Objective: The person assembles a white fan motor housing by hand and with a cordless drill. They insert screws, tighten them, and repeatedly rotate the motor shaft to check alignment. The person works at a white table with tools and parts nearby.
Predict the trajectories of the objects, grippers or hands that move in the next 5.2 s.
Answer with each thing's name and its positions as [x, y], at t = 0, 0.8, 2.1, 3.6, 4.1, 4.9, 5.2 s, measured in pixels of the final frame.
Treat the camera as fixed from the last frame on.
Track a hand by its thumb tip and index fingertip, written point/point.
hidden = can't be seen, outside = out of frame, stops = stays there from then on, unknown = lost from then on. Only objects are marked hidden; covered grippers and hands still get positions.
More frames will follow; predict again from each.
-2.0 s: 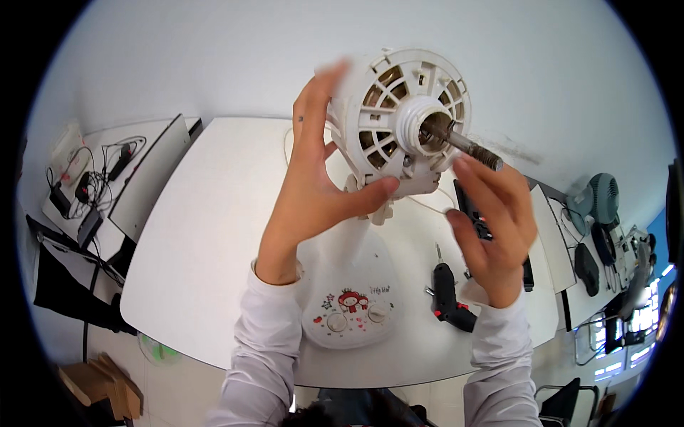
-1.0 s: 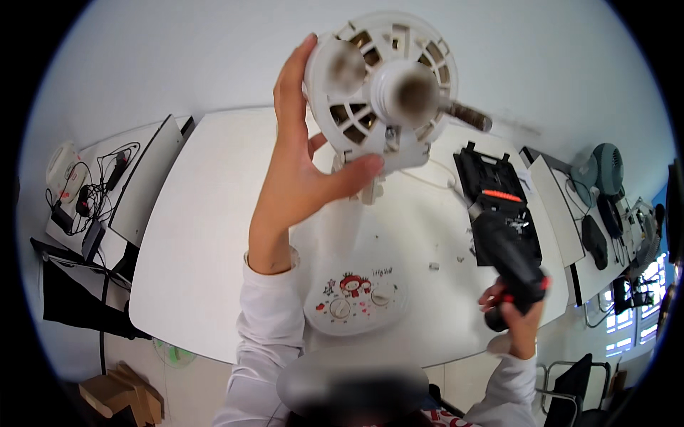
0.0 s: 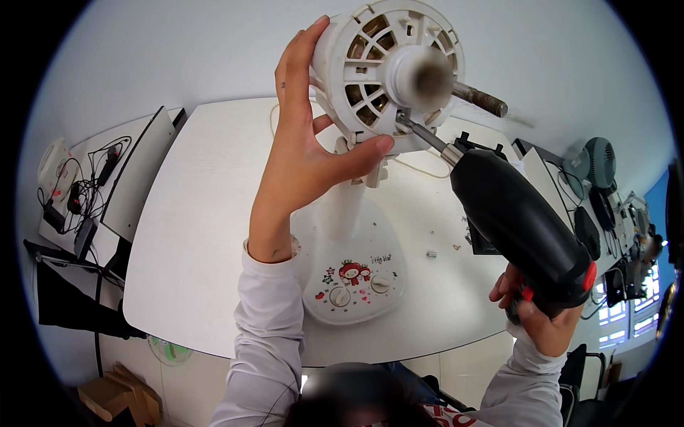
left hand: [388, 147]/[322, 26] [382, 149]/[323, 25] [382, 146]/[318, 26] [382, 149]/[319, 27] [379, 147]/[319, 27] [371, 143]/[316, 27] [371, 143]/[314, 27]
right hand: [512, 303]/[524, 234] [508, 321]/[524, 261] [516, 320]/[530, 264] [501, 318]/[531, 247] [504, 296]/[539, 239] [496, 312]/[538, 241] [495, 313]/[538, 243]

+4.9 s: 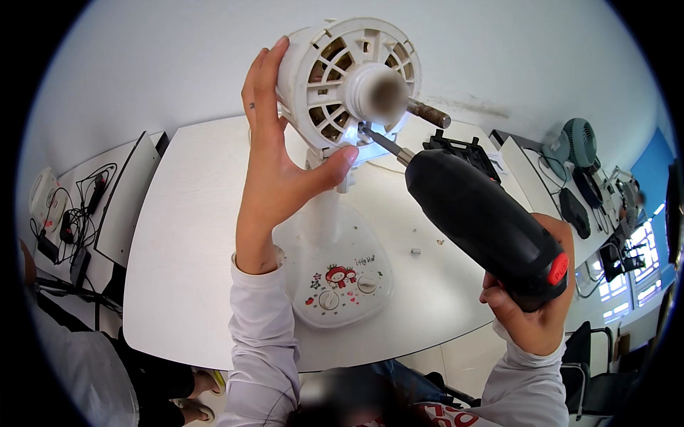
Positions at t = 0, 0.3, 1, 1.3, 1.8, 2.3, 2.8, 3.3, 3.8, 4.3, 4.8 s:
white fan motor housing: [353, 88] [352, 87] [351, 87] [352, 87] [353, 87] [354, 87] [356, 88] [359, 101] [364, 101] [344, 105] [339, 95]
black and red cordless drill: [484, 224] [484, 225] [485, 225] [489, 223] [488, 224] [492, 226] [490, 229] [535, 243] [494, 249] [445, 264] [439, 261]
right hand: [477, 296]/[513, 223] [477, 298]/[513, 225] [477, 300]/[515, 225] [481, 298]/[518, 225] [479, 300]/[517, 227] [483, 302]/[521, 228] [483, 301]/[515, 231] [533, 287]/[542, 248] [492, 283]/[504, 267] [444, 285]/[455, 257] [437, 292]/[448, 250]

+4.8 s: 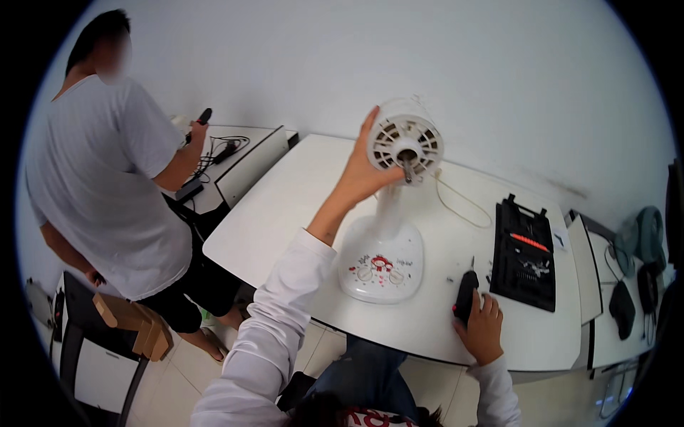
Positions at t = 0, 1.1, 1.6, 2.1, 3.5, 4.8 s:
left hand: [400, 173]/[374, 110] [403, 163]/[354, 118] [401, 170]/[389, 161] [400, 191]/[402, 163] [387, 160]/[393, 160] [387, 164]/[396, 161]
right hand: [455, 324]/[476, 290] [408, 165]/[427, 118] [408, 159]/[425, 114] [408, 157]/[427, 113] [410, 156]/[429, 110] [415, 158]/[424, 119]

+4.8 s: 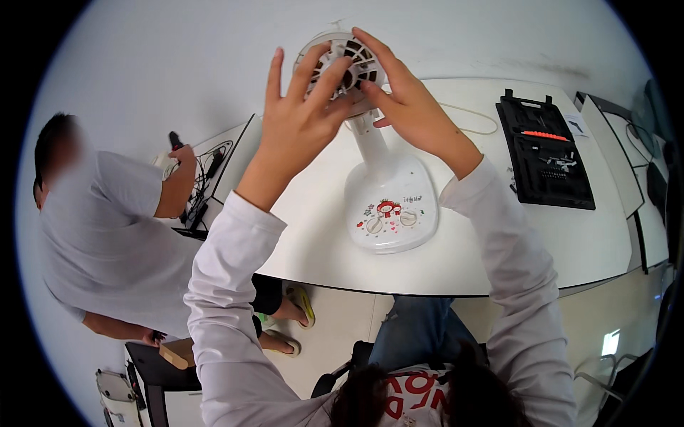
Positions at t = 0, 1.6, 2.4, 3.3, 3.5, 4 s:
left hand: [339, 103]/[347, 95] [364, 120]/[288, 70] [358, 106]/[327, 80] [359, 106]/[344, 87] [359, 106]/[343, 89] [361, 99]/[336, 81]
right hand: [366, 84]/[357, 40] [362, 97]/[362, 36] [359, 95]/[366, 35] [363, 96]/[372, 33] [378, 97]/[389, 48] [367, 100]/[360, 86]

